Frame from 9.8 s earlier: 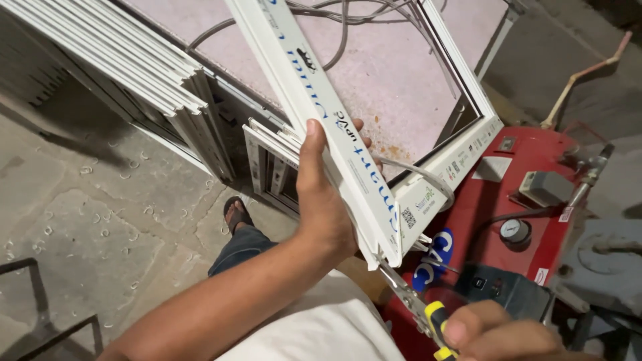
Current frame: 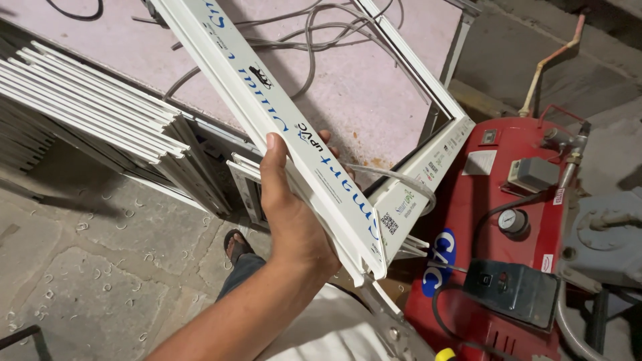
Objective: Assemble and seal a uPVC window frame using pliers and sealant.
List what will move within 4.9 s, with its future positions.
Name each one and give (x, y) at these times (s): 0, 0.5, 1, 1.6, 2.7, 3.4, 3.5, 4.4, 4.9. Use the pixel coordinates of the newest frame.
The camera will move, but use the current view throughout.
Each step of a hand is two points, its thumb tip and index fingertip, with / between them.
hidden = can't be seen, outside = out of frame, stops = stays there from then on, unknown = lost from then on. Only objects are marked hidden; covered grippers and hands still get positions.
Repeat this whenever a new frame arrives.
white uPVC window frame: (296, 125) (298, 123) (287, 119) (242, 130) (247, 134) (242, 120) (240, 121) (245, 135) (298, 146)
yellow and black snips: hidden hidden (550, 251) (322, 109) (335, 117) stops
grey rubber gasket strip: (399, 178) (409, 172) (397, 171) (351, 187) (390, 192) (353, 125) (334, 124) (319, 157) (392, 304)
left hand: (269, 138)/(328, 138) (276, 135)/(332, 135) (269, 138)/(324, 138) (243, 174)/(295, 162) (252, 179)/(308, 172) (253, 172)/(311, 175) (253, 172)/(309, 178) (253, 179)/(310, 184) (266, 147)/(326, 155)

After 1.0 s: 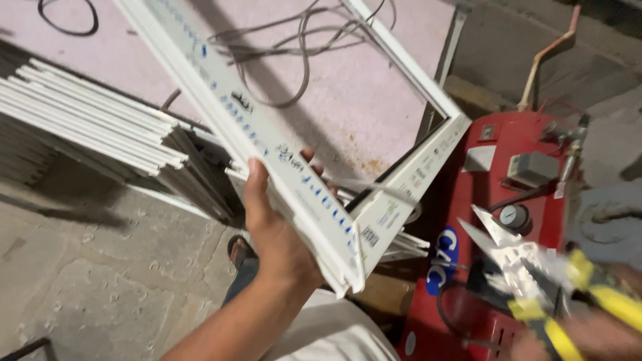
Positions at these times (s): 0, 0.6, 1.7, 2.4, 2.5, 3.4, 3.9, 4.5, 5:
white uPVC window frame: (273, 140) (231, 150) (236, 154) (230, 141) (227, 142) (234, 155) (286, 166) (296, 164) (290, 158)
yellow and black snips: (537, 281) (314, 120) (328, 127) stops
grey rubber gasket strip: (386, 190) (341, 205) (383, 204) (342, 141) (324, 140) (306, 179) (386, 322) (399, 304) (386, 301)
left hand: (255, 163)/(312, 156) (232, 195)/(285, 179) (241, 200)/(299, 189) (242, 192)/(301, 192) (242, 192)/(300, 195) (243, 199)/(301, 200) (253, 171)/(316, 173) (263, 170)/(319, 176) (261, 167)/(321, 170)
right hand: outside/(529, 315) (304, 139)/(305, 127) (410, 221)/(408, 216) (331, 168)/(329, 163) (315, 167)/(315, 161) (300, 110)/(295, 97) (413, 314)/(407, 299) (374, 296)/(381, 287) (366, 295)/(369, 286)

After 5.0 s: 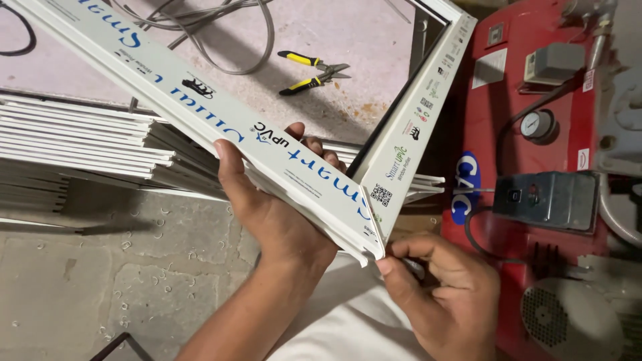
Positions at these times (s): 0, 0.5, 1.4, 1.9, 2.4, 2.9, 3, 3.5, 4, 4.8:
white uPVC window frame: (251, 128) (251, 129) (244, 123) (247, 126) (247, 124) (245, 131) (246, 131) (238, 124) (196, 104) (180, 95)
grey rubber gasket strip: (409, 267) (385, 276) (362, 266) (377, 274) (372, 288) (375, 283) (374, 286) (381, 267) hidden hidden
left hand: (214, 150)/(296, 134) (215, 150)/(295, 133) (214, 148)/(292, 130) (217, 152)/(292, 135) (217, 152)/(286, 133) (219, 158)/(287, 138) (219, 158)/(283, 138) (227, 159)/(292, 140) (249, 179)/(300, 152) (274, 195)/(326, 170)
right hand: (384, 265)/(387, 253) (390, 258)/(381, 246) (389, 256)/(381, 245) (399, 252)/(384, 234) (386, 259)/(379, 250) (396, 254)/(377, 255) (391, 255)/(376, 255) (398, 226)/(388, 228) (323, 98)/(316, 86) (322, 65)/(319, 61)

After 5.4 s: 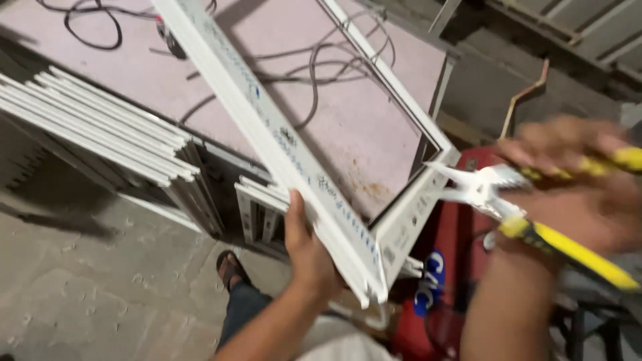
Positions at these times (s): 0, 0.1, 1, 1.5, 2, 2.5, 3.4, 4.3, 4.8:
white uPVC window frame: (291, 145) (299, 153) (304, 178) (308, 180) (307, 179) (307, 185) (304, 183) (295, 184) (297, 187)
yellow and black snips: (522, 201) (541, 276) outside outside (416, 357) (438, 357) (411, 336) (361, 142) (355, 168)
grey rubber gasket strip: (375, 321) (383, 320) (383, 344) (390, 349) (387, 357) (385, 360) outside outside (381, 356)
left hand: (292, 197)/(337, 193) (284, 193)/(342, 184) (276, 206)/(331, 198) (280, 212)/(329, 194) (279, 212)/(333, 188) (279, 213)/(325, 190) (281, 207)/(334, 192) (273, 217)/(335, 198) (273, 220)/(326, 208)
right hand: (573, 187)/(579, 177) (639, 284)/(635, 286) outside outside outside outside outside (337, 155)/(351, 142) (426, 318)/(415, 321)

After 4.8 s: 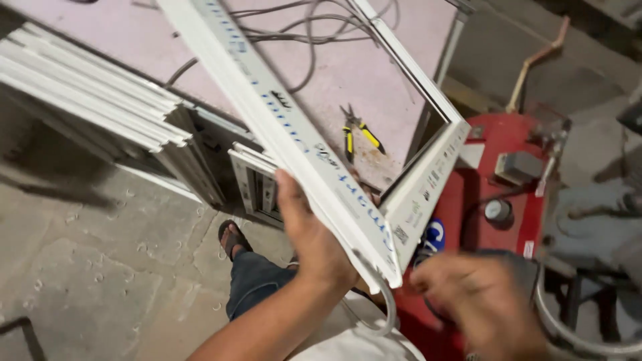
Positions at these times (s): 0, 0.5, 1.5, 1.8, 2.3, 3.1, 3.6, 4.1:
white uPVC window frame: (304, 140) (337, 147) (335, 152) (336, 152) (340, 155) (341, 152) (323, 150) (293, 138)
grey rubber gasket strip: (389, 316) (396, 286) (399, 289) (403, 290) (409, 300) (418, 305) (400, 296) hidden
left hand: (278, 174)/(336, 164) (376, 277)/(382, 201) (395, 271)/(384, 221) (394, 270)/(383, 214) (406, 270)/(387, 212) (400, 276)/(393, 219) (395, 277)/(375, 210) (365, 271)/(328, 195)
right hand: (438, 281)/(424, 284) (413, 289)/(393, 278) (429, 291)/(399, 285) (420, 289)/(396, 291) (416, 287)/(391, 281) (434, 291)/(426, 305) (402, 293)/(384, 287) (400, 118)/(406, 125)

